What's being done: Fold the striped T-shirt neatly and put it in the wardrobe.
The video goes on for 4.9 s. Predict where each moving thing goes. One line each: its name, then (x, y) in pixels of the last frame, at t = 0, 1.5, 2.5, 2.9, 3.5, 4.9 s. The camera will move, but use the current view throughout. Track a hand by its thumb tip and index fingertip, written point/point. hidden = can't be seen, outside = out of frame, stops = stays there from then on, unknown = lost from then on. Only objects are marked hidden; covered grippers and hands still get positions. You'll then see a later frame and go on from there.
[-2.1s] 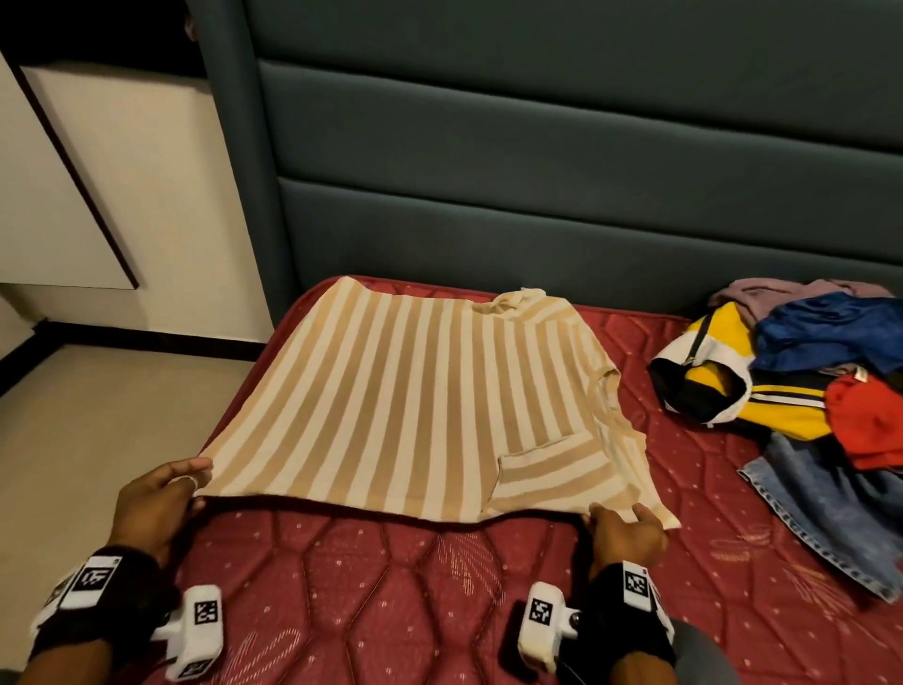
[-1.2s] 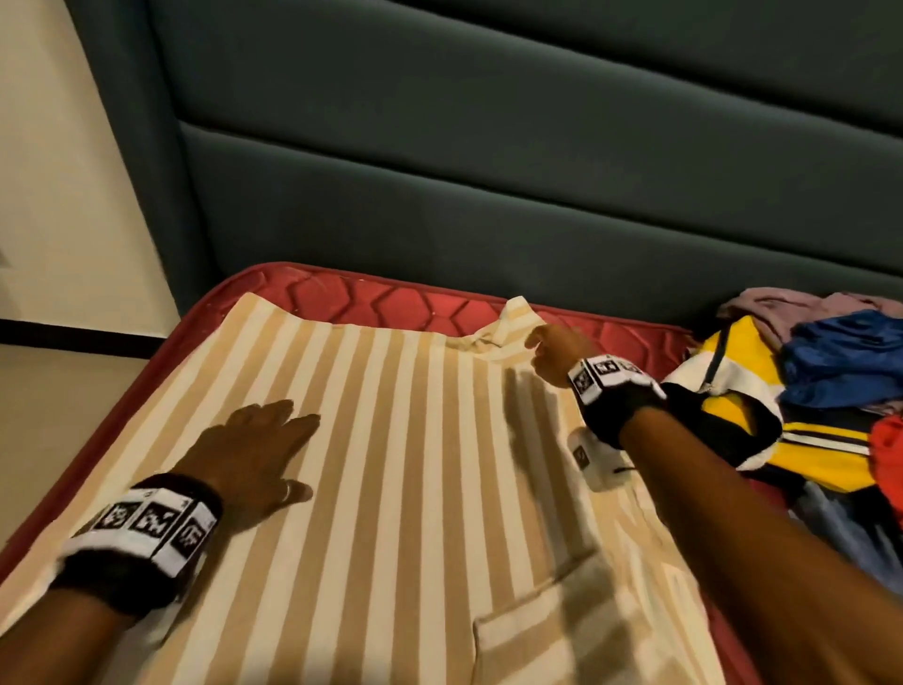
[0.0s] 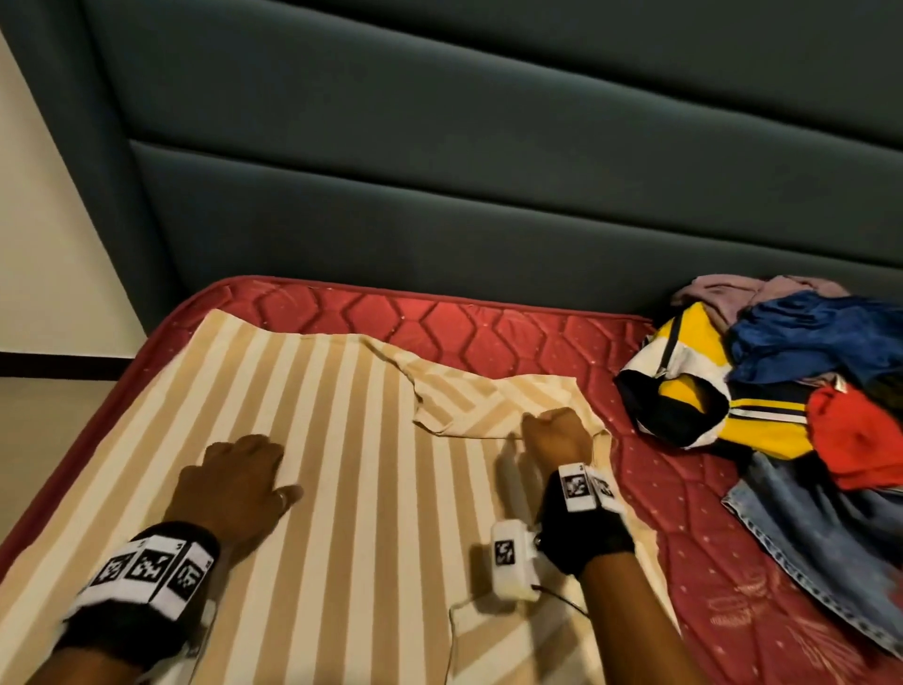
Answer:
beige and white striped T-shirt: (353, 494) (379, 465) (350, 500) (350, 490) (339, 515) (334, 541)
left hand: (304, 478)/(287, 444) (434, 356)/(425, 330) (167, 387)/(144, 383) (215, 355)/(197, 352) (112, 446)/(64, 439) outside
right hand: (525, 419)/(531, 422) (565, 395)/(563, 384) (439, 545)/(448, 547) (432, 542)/(435, 535) (463, 540)/(459, 533) (652, 667)/(630, 638)

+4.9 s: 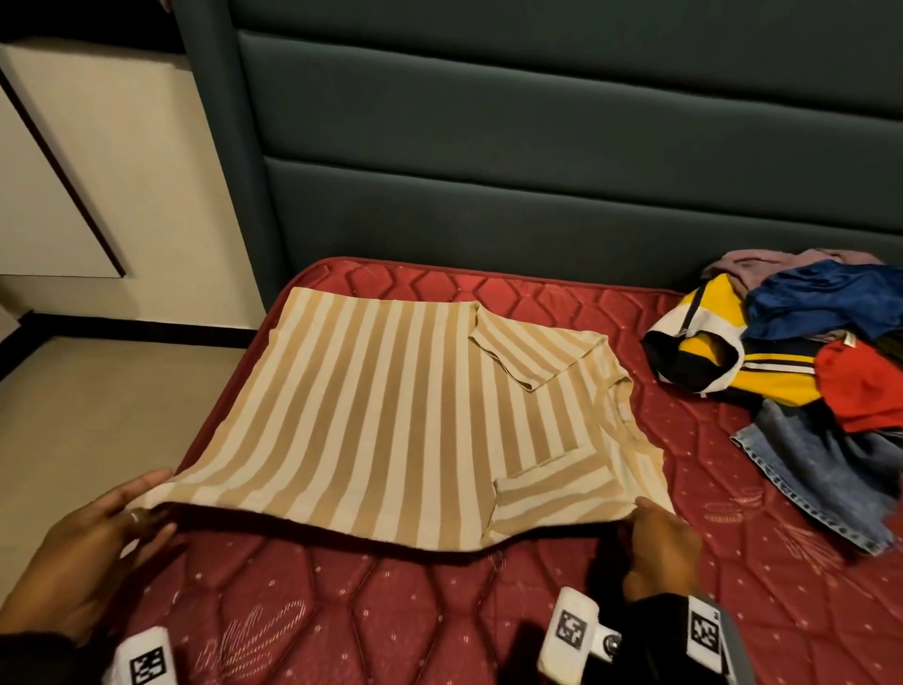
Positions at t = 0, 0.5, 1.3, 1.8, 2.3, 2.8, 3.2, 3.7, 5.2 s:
beige and white striped T-shirt: (416, 417) (416, 411) (420, 382) (432, 383) (433, 385) (429, 385) (436, 384) (435, 385) (415, 429)
left hand: (156, 530)/(178, 483) (149, 492)/(161, 482) (244, 383)/(224, 381) (240, 453)/(230, 457) (250, 423)/(243, 411) (238, 426)/(230, 412) (243, 428)/(234, 414) (243, 436)/(244, 424) (299, 326)/(301, 316)
right hand: (642, 522)/(628, 508) (635, 502)/(631, 495) (589, 406)/(605, 415) (601, 455)/(618, 457) (604, 454)/(607, 443) (625, 440)/(637, 429) (655, 457)/(663, 445) (606, 451)/(611, 437) (545, 360)/(544, 352)

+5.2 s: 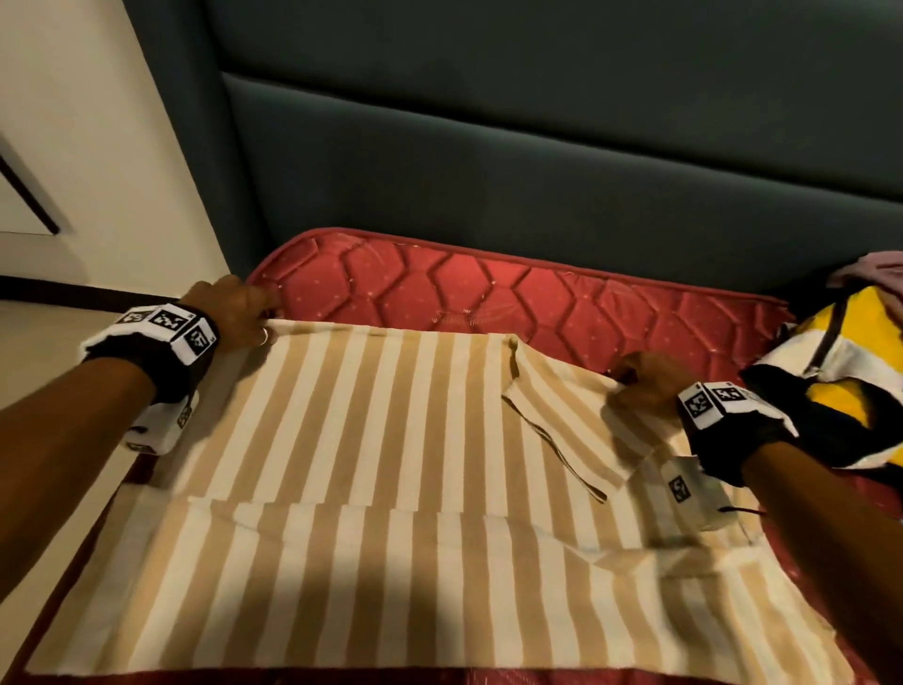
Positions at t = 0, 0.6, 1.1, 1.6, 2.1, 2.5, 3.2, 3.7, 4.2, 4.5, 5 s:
beige and white striped T-shirt: (430, 494) (440, 536) (454, 541) (451, 536) (455, 546) (466, 533) (462, 538) (466, 542) (604, 568) (592, 558) (563, 548)
left hand: (270, 335)/(274, 318) (164, 472)/(179, 449) (395, 524)/(419, 463) (266, 498)/(264, 445) (192, 473)/(129, 493) (212, 469)/(141, 489) (206, 493)/(174, 483) (183, 462)/(176, 438) (579, 530)/(520, 448) (434, 515)/(390, 474) (407, 513)/(371, 503)
right hand: (616, 399)/(615, 389) (674, 510)/(662, 487) (430, 541)/(461, 476) (507, 558)/(520, 497) (383, 595)/(420, 506) (351, 600)/(387, 556) (349, 617)/(385, 519) (347, 618)/(388, 517) (687, 593)/(650, 546) (618, 587)/(612, 554) (539, 497)/(566, 495)

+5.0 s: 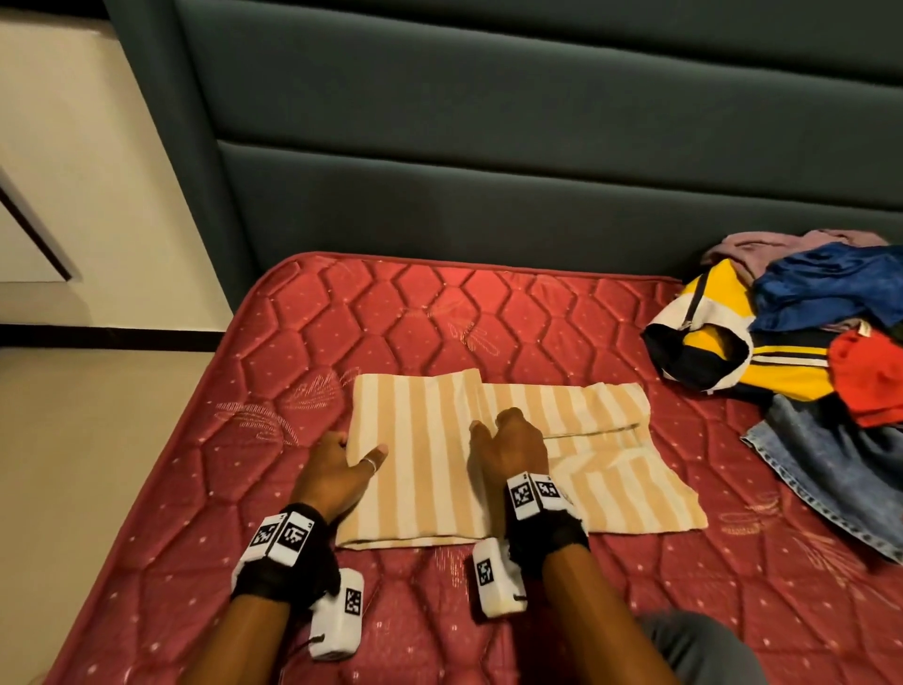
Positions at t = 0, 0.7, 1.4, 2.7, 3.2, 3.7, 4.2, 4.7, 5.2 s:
beige and white striped T-shirt: (501, 459) (507, 459) (495, 456) (409, 484) (404, 476) (399, 490) (410, 488) stops
left hand: (385, 448)/(357, 446) (379, 433)/(355, 437) (365, 441)/(368, 425) (359, 488)/(331, 465) (344, 581)/(350, 511) (314, 503)/(323, 466) (358, 414)/(342, 415) (415, 557)/(406, 462) (362, 469)/(350, 470)
right hand: (478, 422)/(502, 423) (485, 438)/(508, 422) (425, 444)/(448, 413) (478, 476)/(485, 466) (482, 467)/(482, 454) (453, 470)/(458, 451) (419, 488)/(440, 443) (416, 489)/(438, 442) (487, 494)/(517, 496)

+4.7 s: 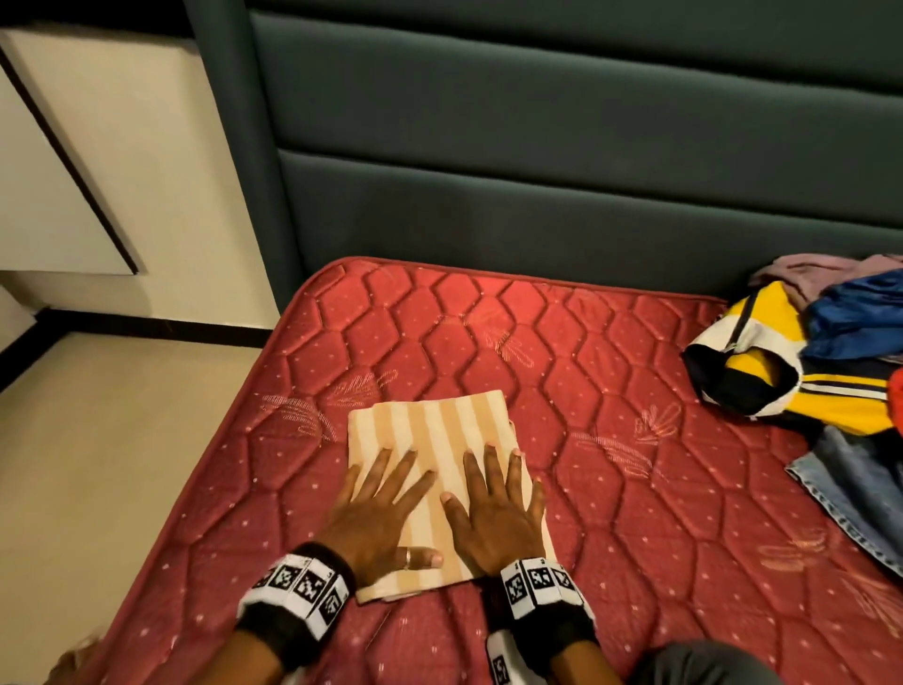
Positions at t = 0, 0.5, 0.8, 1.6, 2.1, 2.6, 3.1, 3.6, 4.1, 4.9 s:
beige and white striped T-shirt: (437, 491) (439, 487) (436, 493) (440, 520) (436, 526) (435, 549) (421, 539) (339, 428) (55, 143) outside
left hand: (443, 559)/(438, 465) (395, 469)/(382, 469) (379, 483)/(378, 482) (385, 509)/(356, 511) (377, 523)/(371, 506) (390, 576)/(388, 501) (339, 585)/(348, 471) (267, 457)/(268, 372) outside outside
right hand: (446, 492)/(469, 449) (516, 503)/(545, 509) (513, 509)/(513, 495) (505, 532)/(512, 551) (505, 541)/(526, 516) (501, 560)/(490, 505) (505, 571)/(493, 478) (393, 431)/(398, 367) (122, 134)/(136, 88) outside

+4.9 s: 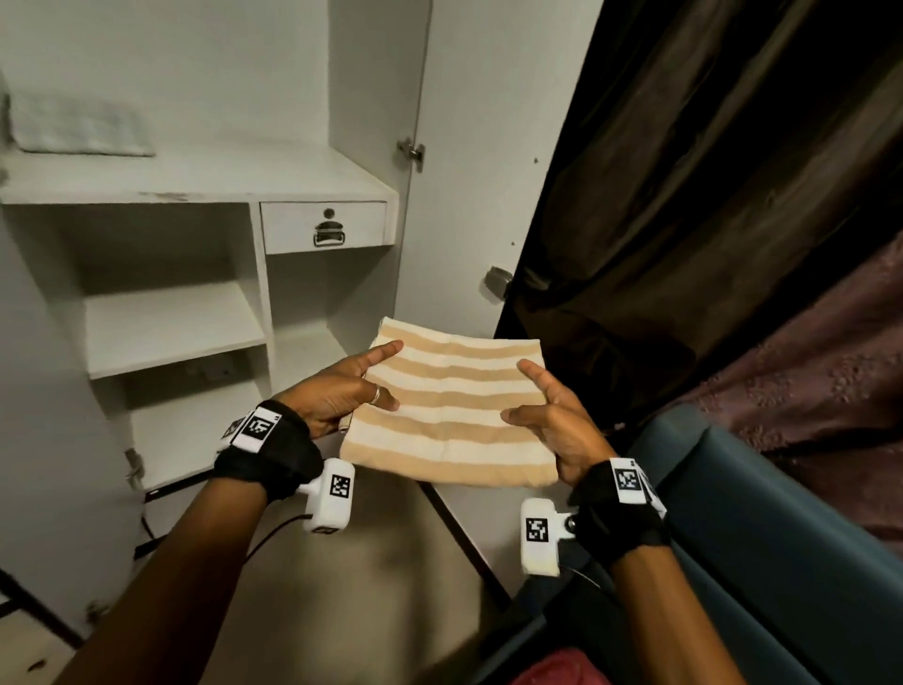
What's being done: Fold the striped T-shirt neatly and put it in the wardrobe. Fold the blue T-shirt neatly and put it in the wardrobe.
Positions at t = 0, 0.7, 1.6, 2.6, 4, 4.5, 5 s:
beige and white striped T-shirt: (451, 405) (289, 219) (139, 102) (92, 104) hidden hidden hidden
left hand: (394, 411)/(403, 350) (245, 211)/(243, 177) (87, 88)/(76, 61) (106, 74)/(92, 70) unknown
right hand: (502, 421)/(515, 367) (326, 216)/(335, 186) (178, 98)/(170, 79) (127, 90)/(129, 81) unknown

